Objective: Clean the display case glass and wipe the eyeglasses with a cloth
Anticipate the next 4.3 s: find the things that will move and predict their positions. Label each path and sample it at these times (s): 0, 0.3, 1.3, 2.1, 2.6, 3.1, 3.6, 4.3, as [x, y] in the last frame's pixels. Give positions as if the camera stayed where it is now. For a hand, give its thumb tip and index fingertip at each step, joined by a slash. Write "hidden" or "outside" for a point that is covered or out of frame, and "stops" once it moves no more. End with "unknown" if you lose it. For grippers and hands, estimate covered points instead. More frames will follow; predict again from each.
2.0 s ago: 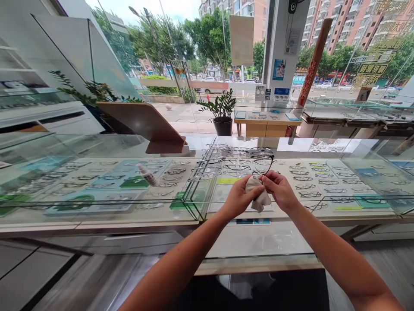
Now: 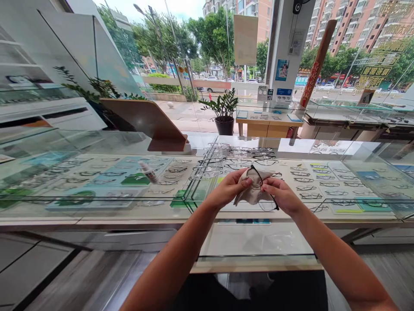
beige cleaning cloth: [251, 187] [251, 187] [251, 186] [248, 186] [249, 185] [182, 174] [168, 185] [168, 185]
black half-rim eyeglasses: [263, 187] [263, 188] [262, 187] [257, 188] [262, 184] [263, 178] [246, 176] [253, 185]
left hand: [256, 180]/[257, 180] [260, 185]/[258, 180] [264, 183]/[257, 177] [250, 165]/[251, 175] [251, 167]/[252, 175] [182, 151]/[182, 158] [225, 183]/[219, 157] [244, 192]/[239, 169]
right hand: [262, 185]/[263, 189] [262, 186]/[260, 190] [261, 184]/[259, 190] [264, 177]/[269, 182] [259, 184]/[260, 190] [266, 179]/[268, 185] [256, 184]/[259, 190] [274, 189]/[271, 184]

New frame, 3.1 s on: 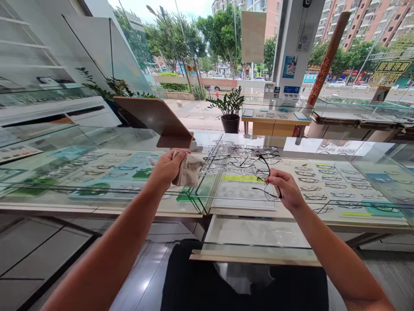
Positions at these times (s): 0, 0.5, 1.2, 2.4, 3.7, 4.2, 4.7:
beige cleaning cloth: [188, 170] [171, 177] stops
black half-rim eyeglasses: [267, 177] [249, 174] [256, 183] [221, 143] [214, 149] [219, 150] [234, 146]
left hand: [189, 148]/[188, 155] [229, 180]/[223, 155] [246, 190]/[242, 167] [213, 153]/[191, 133] [206, 163]/[179, 139] [210, 163]/[186, 139] [224, 157]/[202, 131]
right hand: [269, 177]/[271, 184] [259, 182]/[262, 189] [276, 188]/[274, 183] unknown

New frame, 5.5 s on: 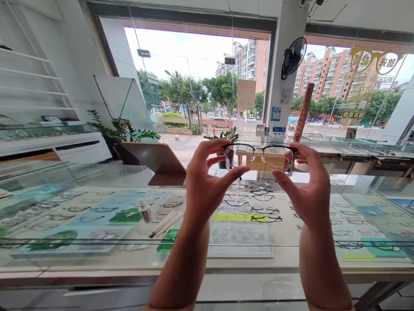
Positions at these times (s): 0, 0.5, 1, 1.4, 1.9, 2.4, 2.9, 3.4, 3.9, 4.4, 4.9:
left hand: [251, 166]/[230, 144] [241, 169]/[227, 146] [244, 172]/[227, 148] [245, 172]/[230, 149] [249, 168]/[226, 148] [249, 167]/[227, 147] [250, 167]/[227, 145] [250, 168]/[228, 145] [240, 164]/[228, 146] [242, 167]/[228, 143] [244, 166]/[228, 142]
right hand: [272, 168]/[287, 147] [270, 174]/[282, 156] [271, 177]/[288, 156] [273, 178]/[290, 157] [276, 169]/[284, 150] [273, 169]/[279, 152] [272, 170]/[278, 154] [272, 170]/[274, 156] [272, 169]/[282, 152] [270, 173]/[280, 150] [269, 174]/[282, 148]

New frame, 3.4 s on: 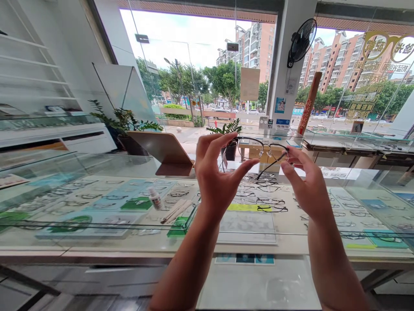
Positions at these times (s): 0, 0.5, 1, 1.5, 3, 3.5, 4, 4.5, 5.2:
left hand: [260, 158]/[237, 134] [249, 153]/[236, 136] [250, 157]/[236, 133] [253, 156]/[236, 132] [254, 155]/[232, 130] [259, 158]/[235, 134] [258, 158]/[237, 134] [260, 160]/[237, 135] [261, 162]/[238, 137]
right hand: [281, 161]/[283, 147] [282, 159]/[292, 142] [280, 163]/[292, 139] [279, 164]/[295, 137] [298, 155]/[296, 143] [299, 150]/[294, 148] [301, 151]/[299, 149] [305, 151]/[300, 149] [304, 150]/[300, 149]

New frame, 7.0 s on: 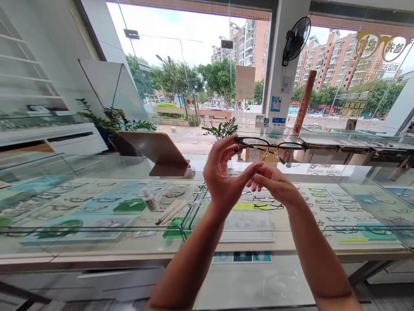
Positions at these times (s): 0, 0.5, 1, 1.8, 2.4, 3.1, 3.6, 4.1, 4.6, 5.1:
black half-rim eyeglasses: [271, 149] [262, 149] [259, 150] [260, 178] [258, 169] [259, 186] [259, 188] hidden hidden hidden
thin dark-framed eyeglasses: hidden hidden hidden hidden hidden hidden hidden hidden [264, 159] [259, 184]
left hand: [264, 165]/[237, 136] [255, 161]/[230, 133] [240, 156]/[229, 133] [248, 160]/[259, 161] [249, 157]/[248, 159] [218, 141]/[208, 149] [221, 135]/[211, 148] [219, 135]/[214, 148] [228, 143]/[220, 155] [251, 196]/[245, 206]
right hand: [250, 173]/[249, 176] [304, 145]/[297, 149] [294, 149]/[287, 150] [260, 175]/[254, 166] [266, 166]/[260, 166] [268, 187]/[266, 190] [269, 190]/[267, 193] unknown

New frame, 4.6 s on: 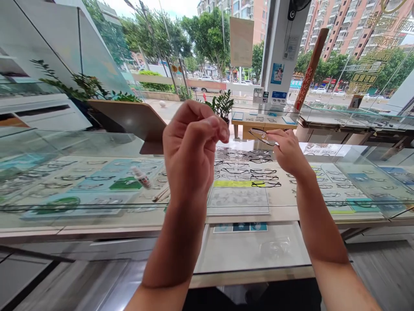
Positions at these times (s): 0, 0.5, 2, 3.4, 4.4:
thin dark-framed eyeglasses: [263, 136] [257, 163] [254, 178] [251, 176] [250, 181]
left hand: [223, 114]/[213, 128] [249, 175]/[243, 184] [251, 175]/[248, 181] [245, 169]/[241, 174] [246, 183]/[239, 186]
right hand: [275, 143]/[262, 137] [266, 177]/[257, 164] [260, 176]/[259, 176] [261, 180]/[258, 183] [259, 185]/[253, 187]

